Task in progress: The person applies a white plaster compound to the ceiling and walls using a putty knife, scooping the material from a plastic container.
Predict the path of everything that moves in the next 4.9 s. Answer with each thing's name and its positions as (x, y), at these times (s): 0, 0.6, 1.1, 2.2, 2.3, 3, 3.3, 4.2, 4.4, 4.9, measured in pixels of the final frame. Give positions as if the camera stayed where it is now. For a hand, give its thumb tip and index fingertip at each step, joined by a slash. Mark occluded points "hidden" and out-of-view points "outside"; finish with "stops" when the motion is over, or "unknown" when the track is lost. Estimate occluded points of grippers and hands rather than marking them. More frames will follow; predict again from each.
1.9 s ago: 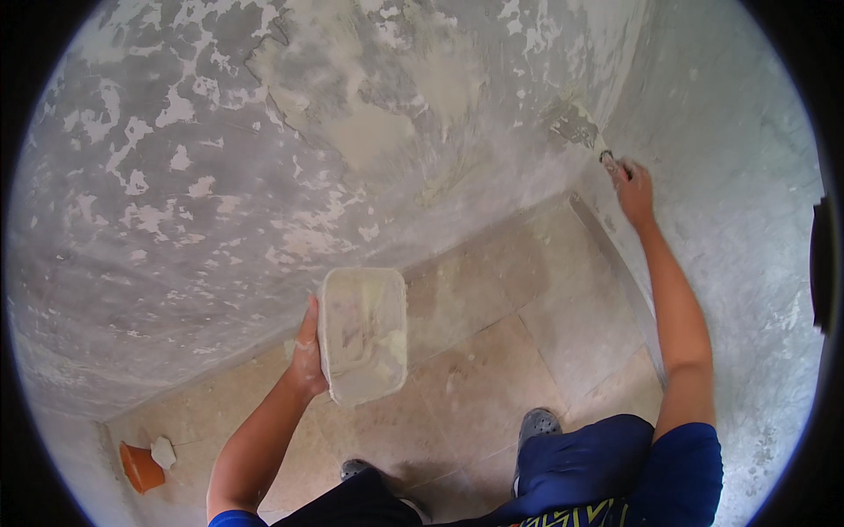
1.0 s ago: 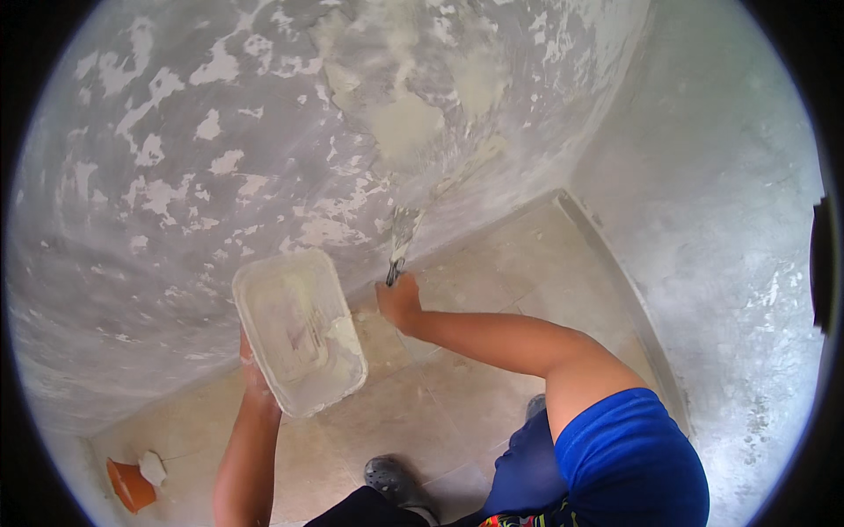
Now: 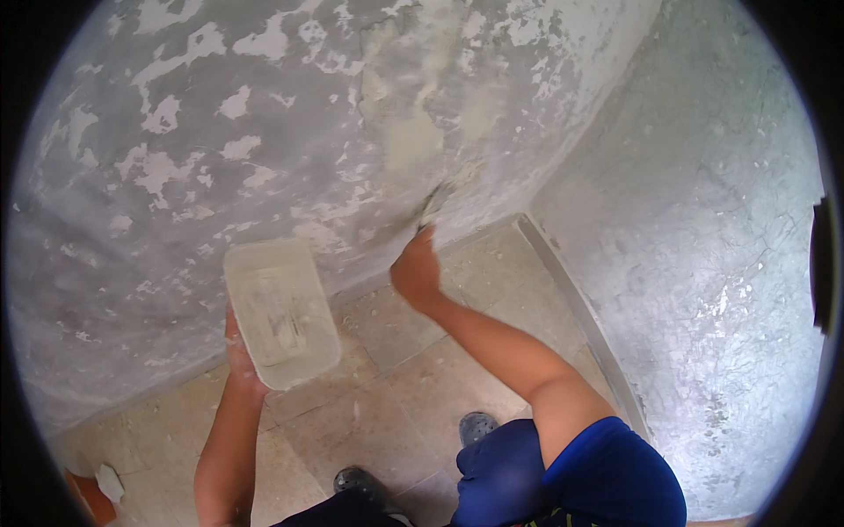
translucent plastic plaster container: (282, 312) (294, 310) (296, 313) (316, 309) (322, 307) (339, 306) (350, 312) (302, 302) (291, 294) (293, 301)
putty knife with black and red handle: (427, 216) (496, 240) (407, 283) (441, 259) (437, 266) (401, 290) (415, 279) (383, 279) (369, 317) (352, 287)
left hand: (239, 294)/(279, 276) (248, 290)/(288, 273) (248, 291)/(293, 275) (257, 285)/(311, 274) (261, 283)/(318, 275) (265, 294)/(323, 270) (279, 290)/(328, 278) (241, 283)/(269, 265) (231, 281)/(268, 265) (230, 280)/(281, 271)
right hand: (403, 262)/(431, 231) (483, 257)/(493, 242) (425, 301)/(426, 278) (451, 284)/(440, 281) (449, 280)/(432, 289) (401, 305)/(397, 296) (417, 282)/(415, 289) (413, 308)/(411, 293) (398, 336)/(401, 326) (385, 312)/(382, 291)

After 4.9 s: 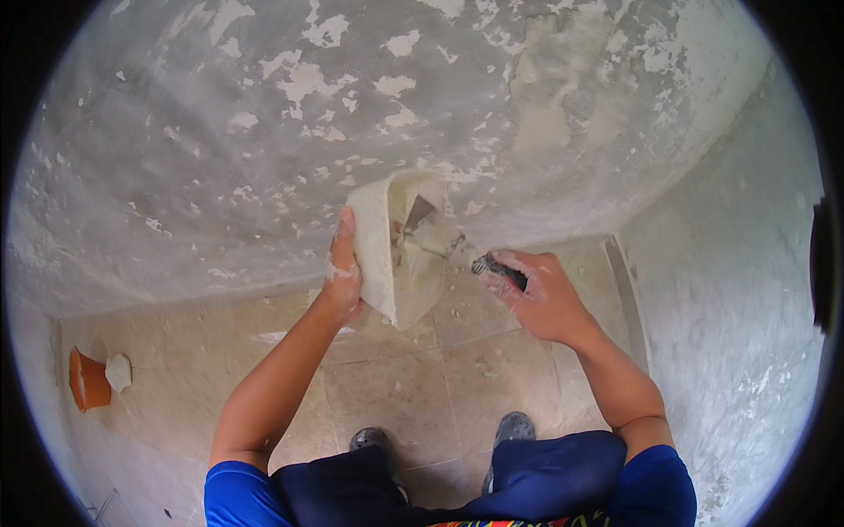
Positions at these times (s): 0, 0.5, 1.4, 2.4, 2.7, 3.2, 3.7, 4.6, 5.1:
translucent plastic plaster container: (397, 248) (424, 241) (571, 231) (569, 215) (534, 196) (553, 213) (513, 205) (566, 203) (564, 205)
putty knife with black and red handle: (462, 250) (469, 285) (637, 220) (640, 197) (580, 195) (629, 233) (545, 223) (559, 233) (629, 195)
left hand: (342, 208)/(392, 216) (368, 203)/(415, 205) (560, 186)/(574, 203) (551, 165)/(565, 183) (513, 158)/(527, 166) (533, 159)/(550, 175) (490, 161)/(500, 163) (545, 150)/(559, 171) (547, 149)/(555, 173)
right hand: (486, 284)/(488, 263) (489, 311)/(494, 309) (624, 230)/(621, 226) (617, 206)/(637, 205) (544, 220)/(580, 204) (608, 246)/(629, 236) (527, 258)/(552, 238) (543, 271)/(563, 243) (594, 215)/(625, 205)

